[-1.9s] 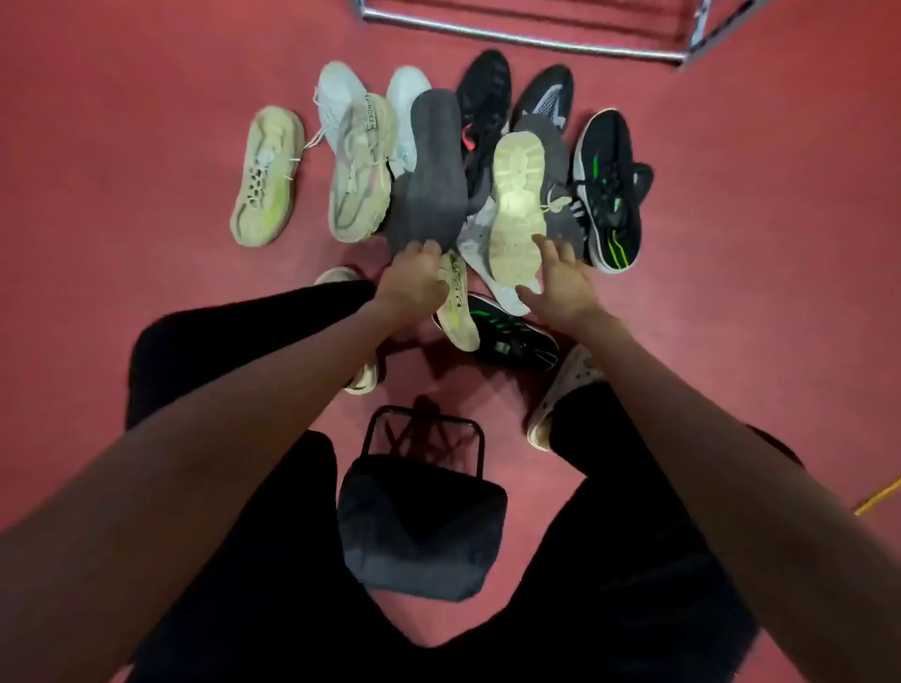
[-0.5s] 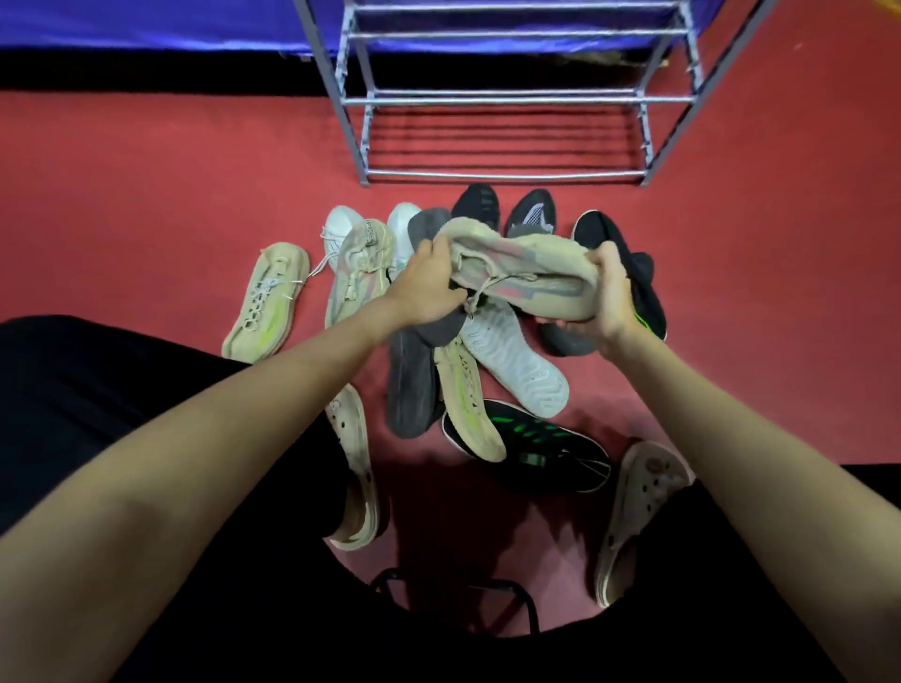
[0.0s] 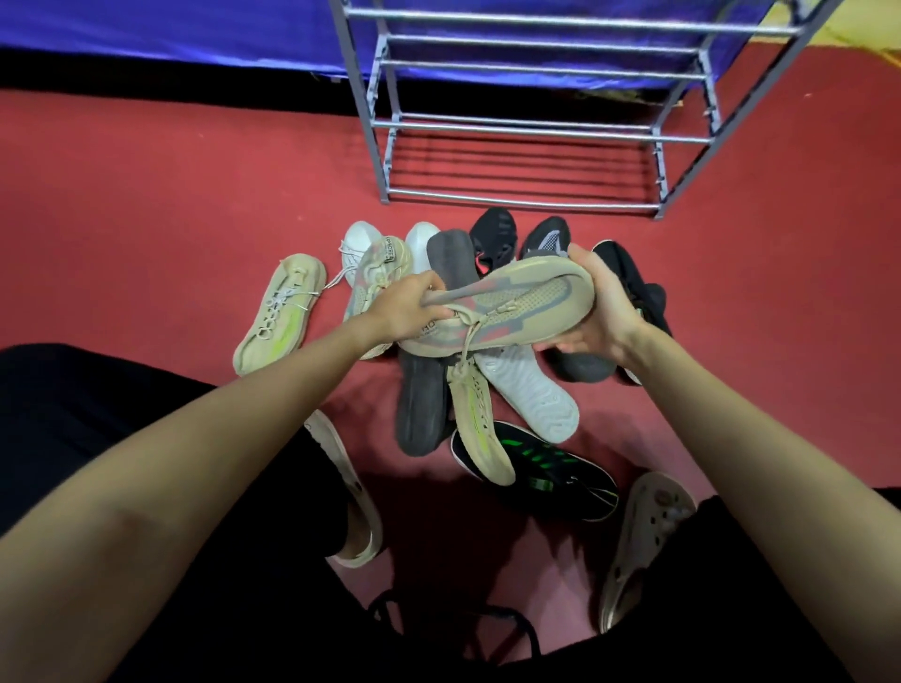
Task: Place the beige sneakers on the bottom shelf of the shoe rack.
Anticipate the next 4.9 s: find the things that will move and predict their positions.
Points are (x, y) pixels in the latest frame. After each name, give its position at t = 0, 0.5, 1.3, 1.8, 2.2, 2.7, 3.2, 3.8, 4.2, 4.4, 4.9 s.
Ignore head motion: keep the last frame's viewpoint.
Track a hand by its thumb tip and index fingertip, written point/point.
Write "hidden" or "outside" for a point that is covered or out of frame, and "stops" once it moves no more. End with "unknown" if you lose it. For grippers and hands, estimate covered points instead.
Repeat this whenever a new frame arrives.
beige sneaker with pink and grey patches: (500, 307) (430, 263) (456, 266) (539, 235) (529, 287) (524, 299) (536, 252) (524, 209) (488, 154) (473, 149) (462, 150)
beige sneaker with pink and grey patches: (377, 279) (377, 279) (364, 281) (427, 260) (436, 309) (440, 307) (454, 265) (434, 195) (420, 154) stops
left hand: (450, 313)/(441, 300) (422, 285)/(430, 305) (327, 315)/(315, 322) (393, 151)/(406, 149) (468, 232)/(474, 230) (432, 310)/(424, 331) (442, 296)/(447, 287) (428, 216)/(433, 214) (418, 185)/(417, 190) (422, 180)/(422, 183) (416, 174)/(416, 181)
right hand: (572, 248)/(533, 284) (439, 303)/(444, 305) (485, 304)/(476, 294) (569, 271)/(563, 257) (559, 316)/(548, 319) (546, 328)/(546, 335) (570, 282)/(558, 284) (550, 228)/(536, 239) (496, 186)/(496, 200) (484, 178)/(470, 183) (466, 174)/(461, 183)

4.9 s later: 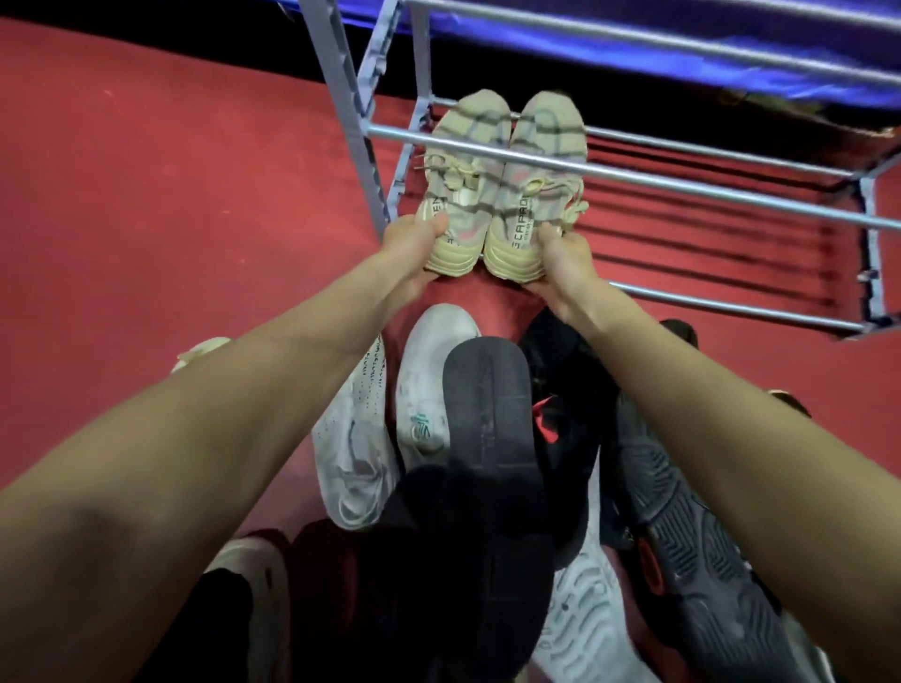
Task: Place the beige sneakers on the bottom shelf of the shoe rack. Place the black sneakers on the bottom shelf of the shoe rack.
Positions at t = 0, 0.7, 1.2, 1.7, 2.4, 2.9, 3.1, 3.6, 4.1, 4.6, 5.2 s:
black sneaker with orange ticks: (493, 493) (493, 493) (490, 458) (478, 494) (625, 654) (632, 565) (614, 559) (685, 583) (725, 642) (691, 648) outside
black sneaker with orange ticks: (401, 563) (401, 563) (401, 563) (401, 563) (401, 563) (410, 560) (414, 554) (390, 552) (512, 559) (514, 572) (691, 478)
left hand: (445, 220)/(444, 227) (438, 395)/(436, 371) (565, 673)/(467, 520) (448, 544)/(431, 621) (545, 642)/(539, 626) outside/(363, 609) outside/(367, 609) outside (484, 661)/(516, 672) outside/(552, 638) (725, 646)/(688, 559)
right hand: (535, 229)/(522, 237) (579, 463)/(567, 420) outside/(624, 598) outside/(697, 622) outside (683, 633)/(660, 623) (667, 630)/(652, 611) (741, 649)/(718, 620) outside/(738, 644) outside/(681, 645) outside

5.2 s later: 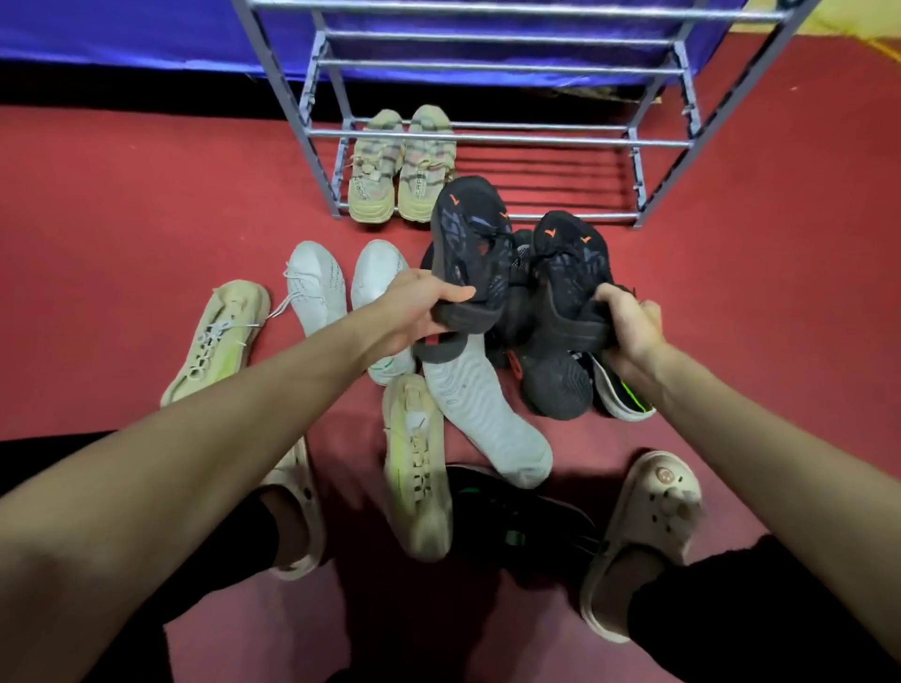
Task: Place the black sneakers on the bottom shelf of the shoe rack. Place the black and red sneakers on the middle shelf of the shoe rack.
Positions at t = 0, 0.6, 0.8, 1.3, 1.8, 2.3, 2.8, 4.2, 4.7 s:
black sneaker with orange ticks: (572, 279) (595, 196) (596, 173) (594, 177) (597, 168) stops
black sneaker with orange ticks: (470, 253) (524, 180) (531, 170) (538, 173) stops
black and red sneaker: (442, 331) (442, 331) (442, 331) (442, 331) (442, 331) (442, 331) (442, 331) (444, 287) (434, 278)
black and red sneaker: (555, 369) (555, 369) (555, 369) (555, 369) (555, 369) (555, 369) (542, 319) (531, 312) (531, 307)
left hand: (474, 298)/(473, 288) (521, 207)/(522, 199) (533, 198)/(531, 191) (543, 206)/(526, 201) (515, 243)/(520, 222) (447, 349)/(466, 333) (445, 351)/(453, 330) (442, 324)/(431, 339) (427, 286)/(427, 292)
right hand: (589, 300)/(606, 301) (604, 205)/(613, 192) (604, 185)/(612, 174) (604, 194)/(605, 182) (582, 248)/(591, 233) (525, 371)/(555, 326) (568, 325)/(546, 330) (550, 328)/(540, 330) (543, 313)/(531, 323)

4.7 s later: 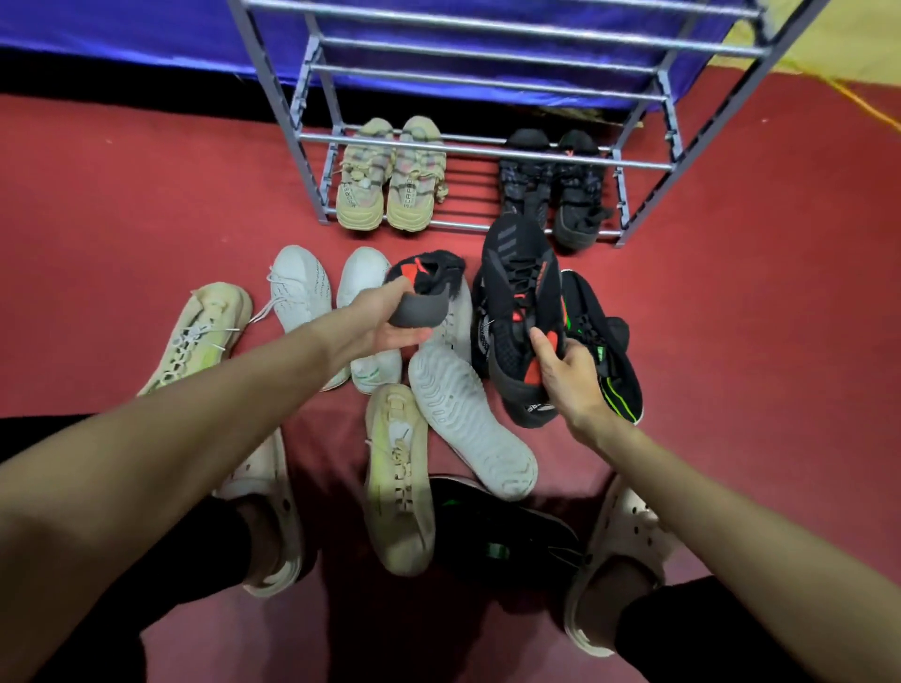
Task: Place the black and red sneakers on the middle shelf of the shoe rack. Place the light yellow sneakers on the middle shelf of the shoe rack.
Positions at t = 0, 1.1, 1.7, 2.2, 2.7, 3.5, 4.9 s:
black and red sneaker: (425, 287) (345, 94) (338, 82) (335, 83) (332, 108) stops
black and red sneaker: (521, 318) (440, 104) (409, 85) (401, 90) (404, 111) stops
light yellow sneaker: (398, 479) (398, 479) (398, 479) (398, 479) (398, 479) (400, 473) (336, 329)
left hand: (417, 294)/(417, 300) (342, 128)/(347, 136) (331, 123)/(335, 130) (328, 123)/(325, 145) (357, 291)/(353, 279) (397, 489)/(388, 481) (226, 321)/(209, 319)
right hand: (533, 325)/(520, 335) (458, 118)/(447, 133) (429, 105)/(418, 115) (405, 105)/(390, 137) (443, 271)/(451, 260) (464, 447)/(461, 403) (367, 319)/(371, 343)

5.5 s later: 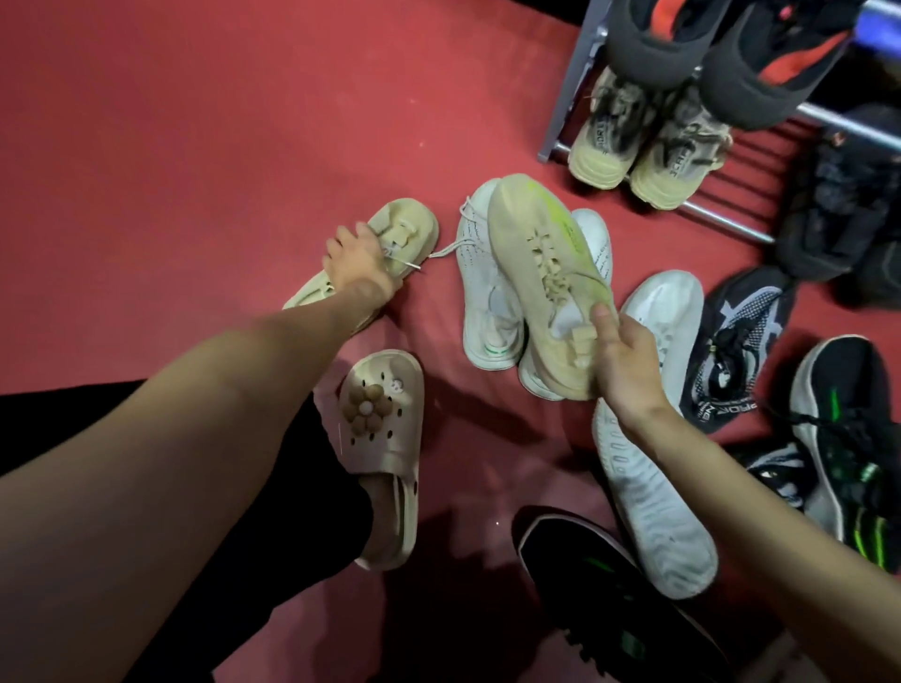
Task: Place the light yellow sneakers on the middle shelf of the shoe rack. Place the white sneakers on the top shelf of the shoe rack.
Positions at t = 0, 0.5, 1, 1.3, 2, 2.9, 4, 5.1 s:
light yellow sneaker: (550, 286) (722, 323) (871, 440) (864, 472) outside outside outside outside
light yellow sneaker: (363, 265) (483, 215) (711, 412) (712, 425) (721, 439) outside outside outside
left hand: (399, 283)/(360, 237) (506, 275)/(528, 201) (677, 412)/(719, 434) (632, 411)/(735, 411) (660, 490)/(651, 473) outside outside (697, 383)/(700, 383)
right hand: (600, 301)/(578, 324) (776, 359)/(727, 379) outside/(854, 492) (884, 497)/(846, 529) outside/(850, 504) outside outside (767, 475)/(779, 440)

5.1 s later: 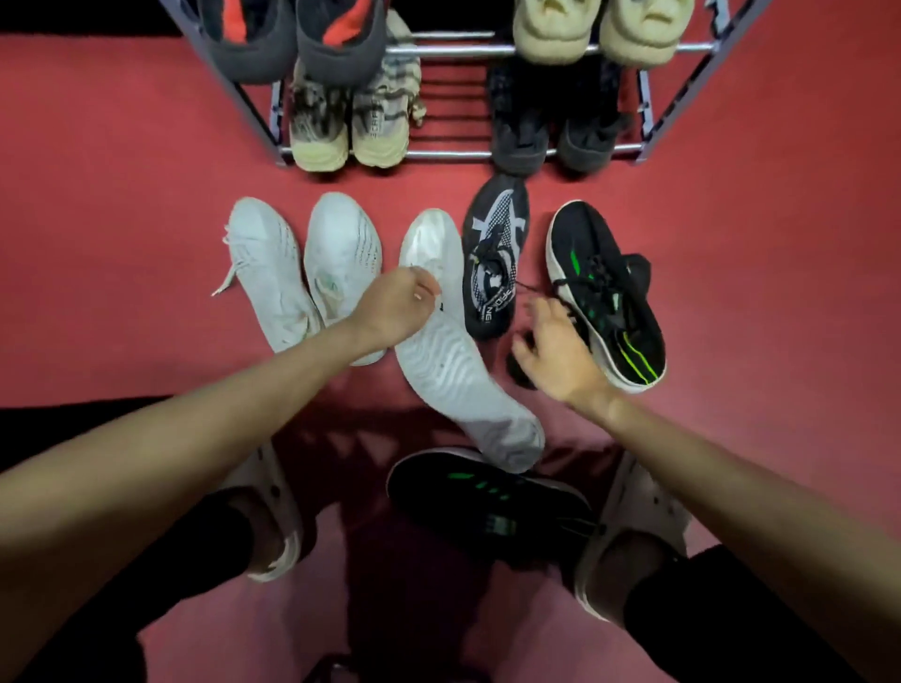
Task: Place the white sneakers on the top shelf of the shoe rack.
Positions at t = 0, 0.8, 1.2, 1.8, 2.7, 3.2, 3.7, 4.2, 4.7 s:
white sneaker with black lettering: (469, 390) (483, 368) (467, 345) (507, 286) (537, 308) (589, 293) (587, 28) outside outside
white sneaker with black lettering: (431, 265) (431, 265) (431, 265) (431, 265) (435, 292) (427, 261) (225, 2) outside outside
left hand: (425, 297)/(439, 296) (390, 321)/(392, 305) (408, 282)/(409, 296) (417, 293)/(424, 286) (451, 335)/(420, 341) (431, 288)/(398, 290) (154, 69)/(200, 140) outside outside
right hand: (519, 342)/(525, 311) (499, 365)/(487, 372) (510, 351)/(462, 351) (530, 308)/(525, 314) (559, 311)/(567, 348) (612, 269)/(623, 315) outside/(632, 112) outside outside

